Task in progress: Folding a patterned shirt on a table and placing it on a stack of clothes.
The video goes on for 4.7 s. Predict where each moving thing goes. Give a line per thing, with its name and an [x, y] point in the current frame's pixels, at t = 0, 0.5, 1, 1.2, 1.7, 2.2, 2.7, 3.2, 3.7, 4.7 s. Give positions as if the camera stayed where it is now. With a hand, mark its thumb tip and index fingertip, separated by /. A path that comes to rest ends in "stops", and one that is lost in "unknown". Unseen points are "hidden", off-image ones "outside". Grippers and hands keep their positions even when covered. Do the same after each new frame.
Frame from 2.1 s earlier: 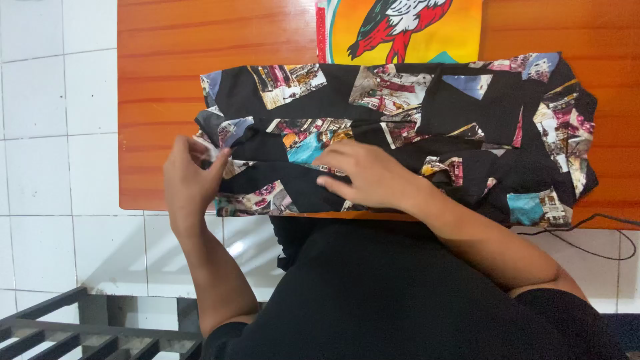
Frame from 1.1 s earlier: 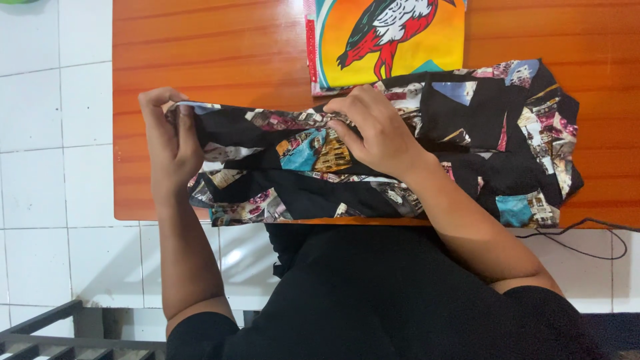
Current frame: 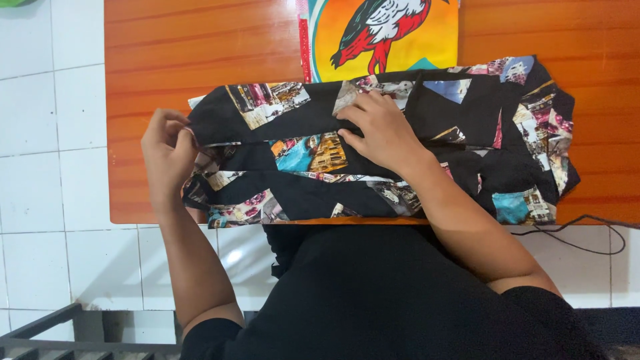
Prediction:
black patterned collared shirt: [380, 147] [378, 147] [375, 147] [375, 148] [381, 147] [382, 139] [388, 140] [412, 138] [422, 140] [446, 140]
left hand: [185, 132]/[184, 125] [224, 110]/[215, 86] [201, 137]/[178, 122] [187, 117]/[171, 102] [166, 150]/[156, 167] [233, 189]/[215, 187] [247, 183]/[230, 168] [328, 185]/[319, 170] [288, 141]/[274, 143] [322, 86]/[333, 82]
right hand: [341, 136]/[341, 118] [370, 92]/[368, 72] [378, 86]/[378, 79] [376, 88]/[377, 79] [352, 107]/[354, 94] [213, 116]/[208, 106] [229, 106]/[223, 93] [351, 105]/[328, 94] [322, 151]/[319, 139] [375, 152]/[363, 133]

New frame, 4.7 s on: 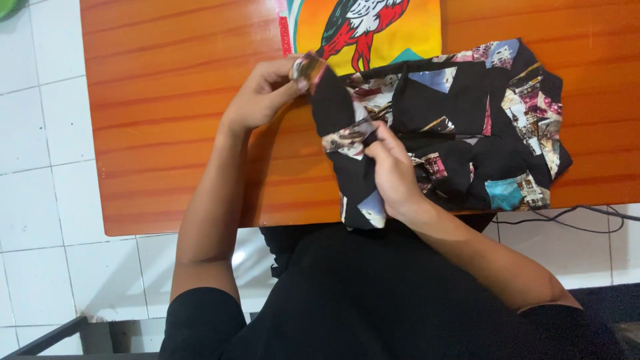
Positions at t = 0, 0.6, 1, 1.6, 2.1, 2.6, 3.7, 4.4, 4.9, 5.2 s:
black patterned collared shirt: [435, 135] [449, 135] [428, 136] [341, 150] [367, 145] [364, 145] [398, 136] [360, 148] [361, 160] [357, 154]
left hand: [307, 87]/[318, 81] [381, 64]/[384, 67] [342, 77]/[356, 75] [269, 94]/[274, 94] [380, 69]/[369, 59] [303, 116]/[281, 141] [317, 148]/[376, 158] [302, 169]/[276, 128] [286, 136]/[283, 143] [274, 134]/[278, 135]
right hand: [365, 151]/[351, 132] [403, 141]/[388, 143] [361, 137]/[335, 142] [291, 157]/[272, 172] [410, 136]/[410, 124] [385, 149]/[383, 147] [436, 123]/[402, 110] [419, 162]/[405, 154] [424, 112]/[431, 106] [420, 98]/[419, 95]

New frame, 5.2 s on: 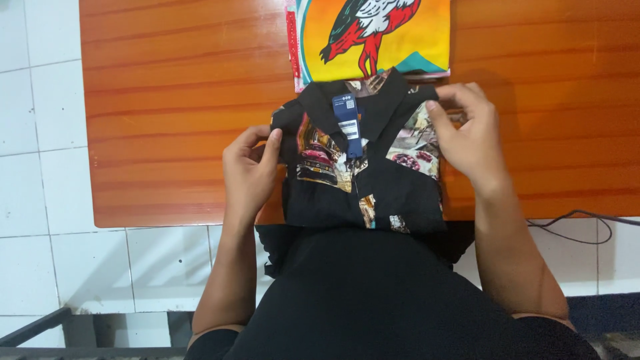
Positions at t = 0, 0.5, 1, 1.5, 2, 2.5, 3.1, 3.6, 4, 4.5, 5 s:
black patterned collared shirt: [361, 156] [362, 159] [364, 157] [362, 155] [361, 155] [360, 158] [364, 153] [358, 126] [363, 125] [363, 125] [357, 124]
left hand: [278, 131]/[282, 133] [285, 130]/[278, 138] [282, 113]/[280, 99] [277, 110]/[274, 96] [298, 158]/[292, 165] [259, 153]/[252, 150] [300, 130]/[290, 123] [261, 101]/[255, 92] [281, 108]/[277, 112] [267, 52]/[272, 55] [275, 80]/[264, 70]
right hand: [430, 104]/[429, 101] [433, 108]/[438, 98] [427, 103]/[431, 93] [447, 87]/[444, 81] [421, 148]/[434, 154] [437, 145]/[451, 146] [431, 113]/[439, 102] [443, 99]/[451, 77] [436, 96]/[444, 86] [441, 61]/[442, 47] [440, 56]/[446, 55]

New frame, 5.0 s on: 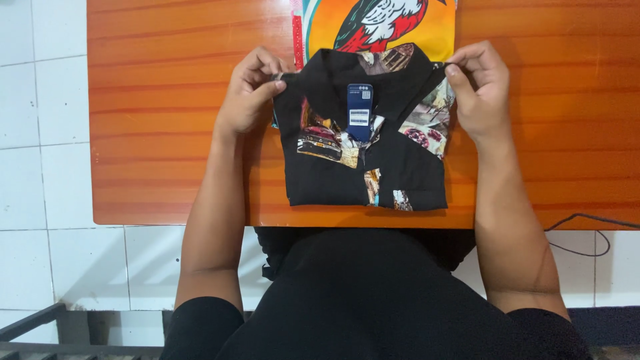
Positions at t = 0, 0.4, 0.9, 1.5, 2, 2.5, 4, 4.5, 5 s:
left hand: [284, 87]/[274, 78] [285, 76]/[277, 71] [284, 108]/[276, 116] [284, 113]/[268, 105] [356, 152]/[350, 122] [354, 158]/[341, 123] [356, 139]/[353, 116] [369, 140]/[369, 104] [360, 146]/[364, 111]
right hand: [447, 68]/[453, 67] [439, 66]/[447, 67] [458, 82]/[463, 88] [448, 98]/[455, 99] [390, 147]/[408, 107] [378, 161]/[387, 127] [374, 136]/[376, 129] [373, 133]/[374, 102] [383, 123]/[386, 118]

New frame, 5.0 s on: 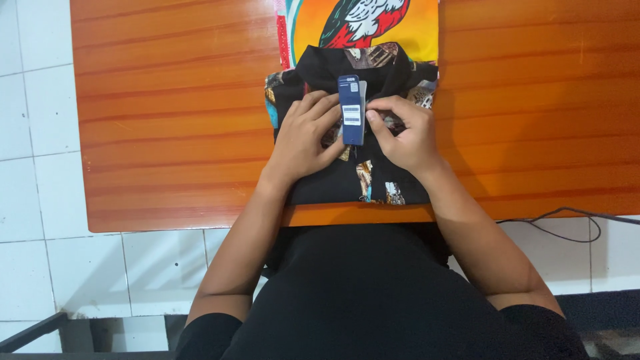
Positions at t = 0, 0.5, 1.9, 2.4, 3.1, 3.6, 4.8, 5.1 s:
black patterned collared shirt: [353, 129] [353, 129] [353, 129] [355, 129] [361, 141] [360, 141] [362, 148] [362, 148]
left hand: [347, 138]/[350, 103] [346, 142]/[352, 98] [324, 106]/[299, 73] [287, 139]/[269, 140] [276, 159]/[308, 155] [312, 145]/[314, 167] [293, 147]/[307, 141] [290, 141]/[305, 138]
right hand: [369, 114]/[371, 108] [361, 128]/[358, 112] [385, 102]/[400, 63] [415, 128]/[431, 125] [440, 134]/[409, 130] [400, 138]/[392, 135] [422, 143]/[409, 134] [427, 147]/[412, 138]

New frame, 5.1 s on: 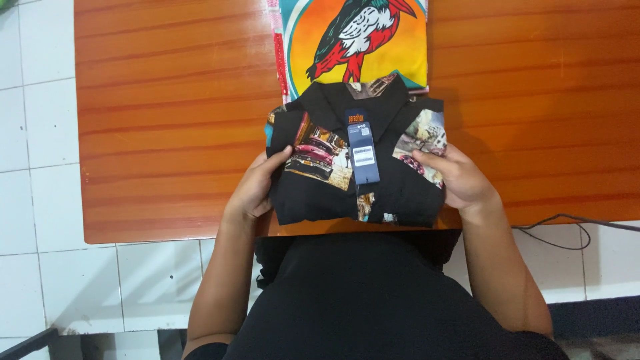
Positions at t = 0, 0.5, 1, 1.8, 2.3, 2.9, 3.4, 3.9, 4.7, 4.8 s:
black patterned collared shirt: [357, 154] [356, 155] [356, 131] [348, 84] [351, 79] [354, 78] [353, 111] [359, 171] [361, 122] [361, 125]
stack of folded clothes with bird-print shirt: [350, 38] [350, 38] [350, 38] [350, 38] [350, 38] [350, 28] [349, 61] [357, 111] [357, 127] [357, 127]
left hand: [288, 148]/[303, 146] [293, 144]/[309, 148] [290, 139]/[299, 122] [287, 88]/[284, 82] [292, 84]/[296, 75] [295, 82]/[305, 80] [296, 129]/[300, 131] [296, 191]/[300, 192] [294, 131]/[293, 106] [297, 139]/[295, 116]
right hand: [419, 153]/[405, 145] [410, 155]/[399, 145] [420, 126]/[411, 117] [411, 83]/[420, 75] [411, 78]/[417, 74] [406, 76]/[412, 68] [408, 114]/[413, 107] [418, 184]/[416, 174] [441, 119]/[462, 73] [432, 135]/[450, 92]

